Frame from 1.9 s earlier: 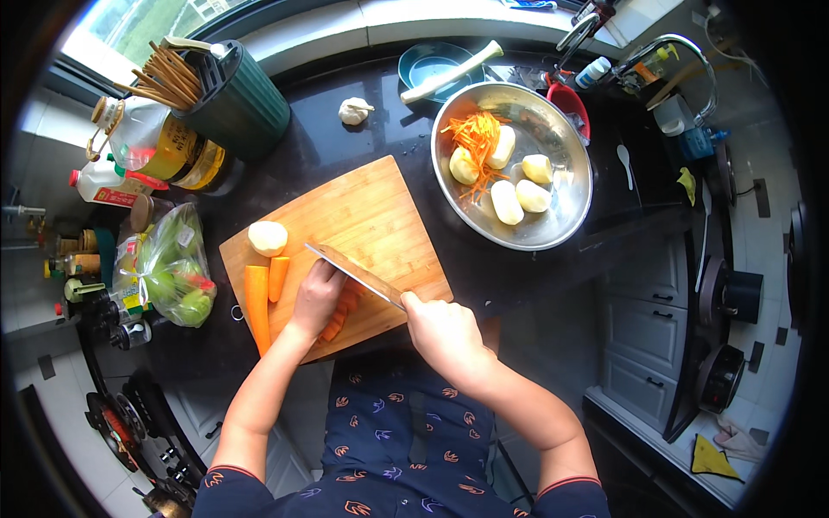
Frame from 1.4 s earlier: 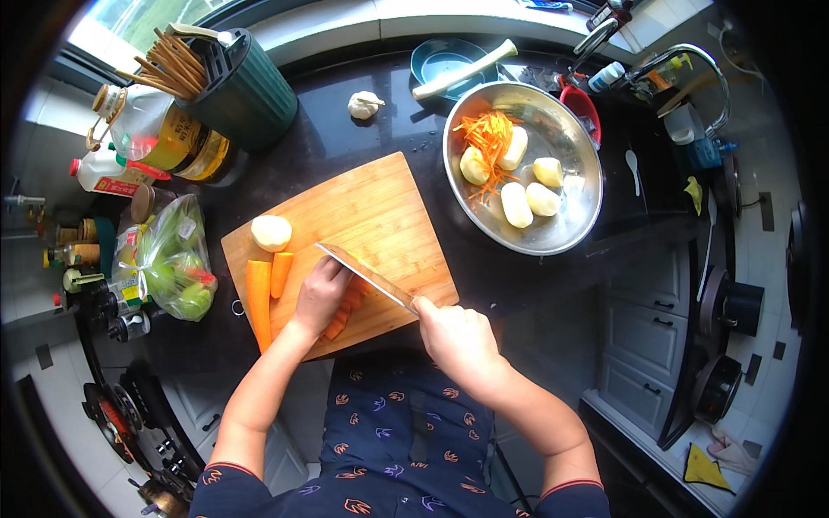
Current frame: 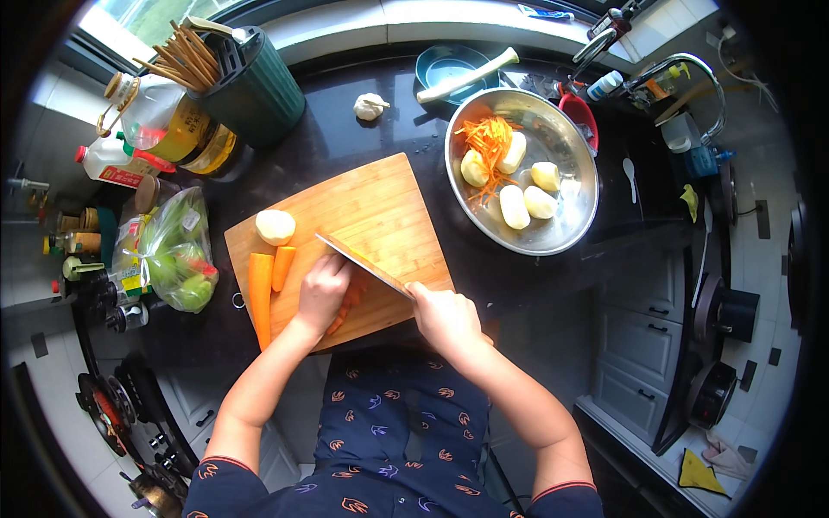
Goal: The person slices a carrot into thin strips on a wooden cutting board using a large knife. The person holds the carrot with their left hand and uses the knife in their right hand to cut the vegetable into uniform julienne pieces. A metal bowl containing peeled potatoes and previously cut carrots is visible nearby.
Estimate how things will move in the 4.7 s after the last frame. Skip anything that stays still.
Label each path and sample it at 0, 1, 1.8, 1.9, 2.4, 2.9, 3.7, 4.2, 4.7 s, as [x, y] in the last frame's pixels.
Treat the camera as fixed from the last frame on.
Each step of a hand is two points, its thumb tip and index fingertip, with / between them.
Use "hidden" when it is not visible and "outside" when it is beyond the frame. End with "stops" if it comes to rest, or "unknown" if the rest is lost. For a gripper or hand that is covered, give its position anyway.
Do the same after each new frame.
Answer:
large kitchen knife: [368, 265] [364, 275] [364, 274] [367, 272] [365, 270] [360, 270] [362, 270] [362, 275] [360, 280]
left hand: [344, 276]/[349, 268] [346, 289]/[353, 282] [341, 281]/[347, 273] [342, 282]/[348, 274] [343, 279]/[348, 271] [339, 281]/[345, 274] [341, 279]/[348, 270] [344, 286]/[348, 280] [345, 290]/[346, 285]
right hand: [418, 301]/[414, 290] [428, 315]/[419, 292] [426, 310]/[420, 294] [427, 311]/[420, 296] [425, 305]/[419, 294] [421, 309]/[414, 288] stops

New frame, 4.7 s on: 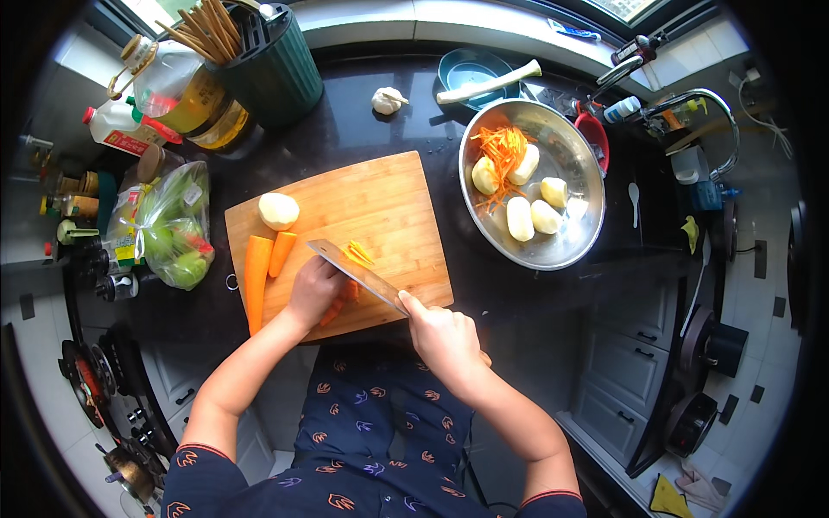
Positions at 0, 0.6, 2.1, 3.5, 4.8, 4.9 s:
right hand: [415, 315]/[407, 296] [421, 318]/[410, 297] [423, 315]/[414, 300] [424, 317]/[416, 305] stops

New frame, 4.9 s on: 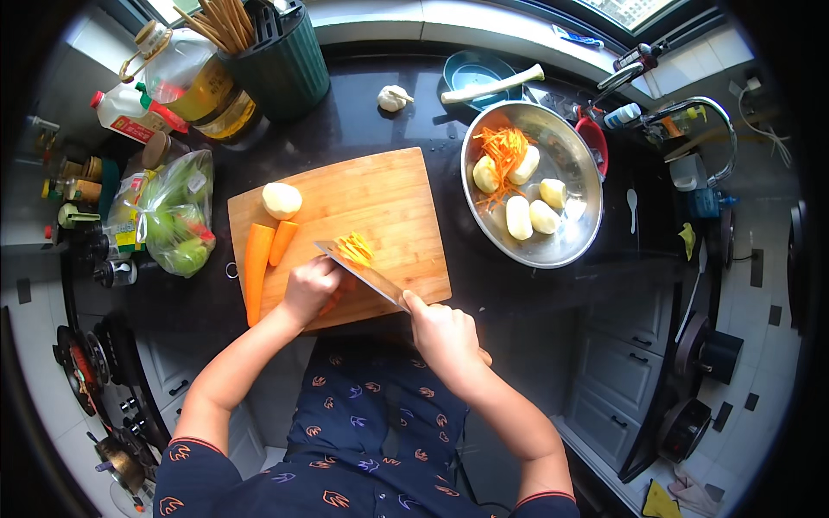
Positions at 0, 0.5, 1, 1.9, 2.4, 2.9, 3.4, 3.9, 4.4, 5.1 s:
right hand: [422, 314]/[416, 302] [417, 314]/[411, 301] [413, 311]/[408, 298] [409, 307]/[405, 297] [407, 306]/[401, 291] [412, 314]/[407, 302] [411, 314]/[407, 300] [409, 302]/[406, 295] [408, 302]/[406, 298] [417, 315]/[410, 300]

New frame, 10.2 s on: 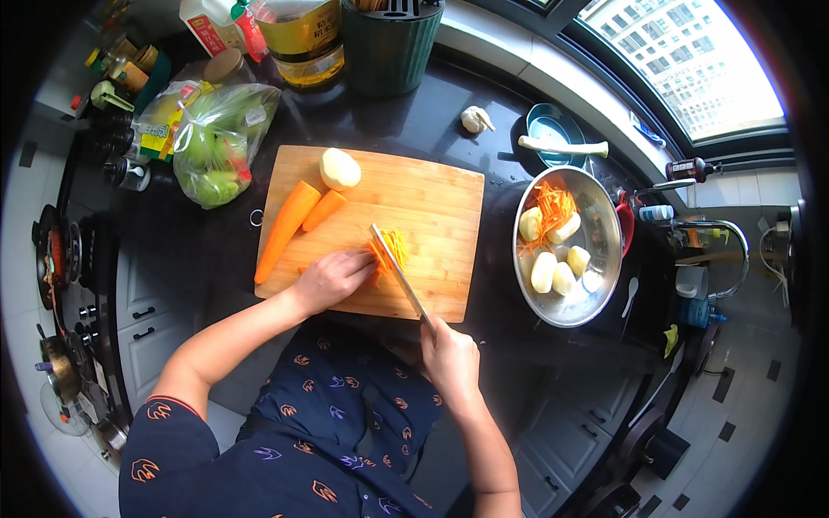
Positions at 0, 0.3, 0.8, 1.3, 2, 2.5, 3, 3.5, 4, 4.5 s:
large kitchen knife: [399, 273] [402, 271] [397, 271] [395, 271] [389, 266] [388, 272] [394, 271] [394, 265] [382, 264] [384, 268]

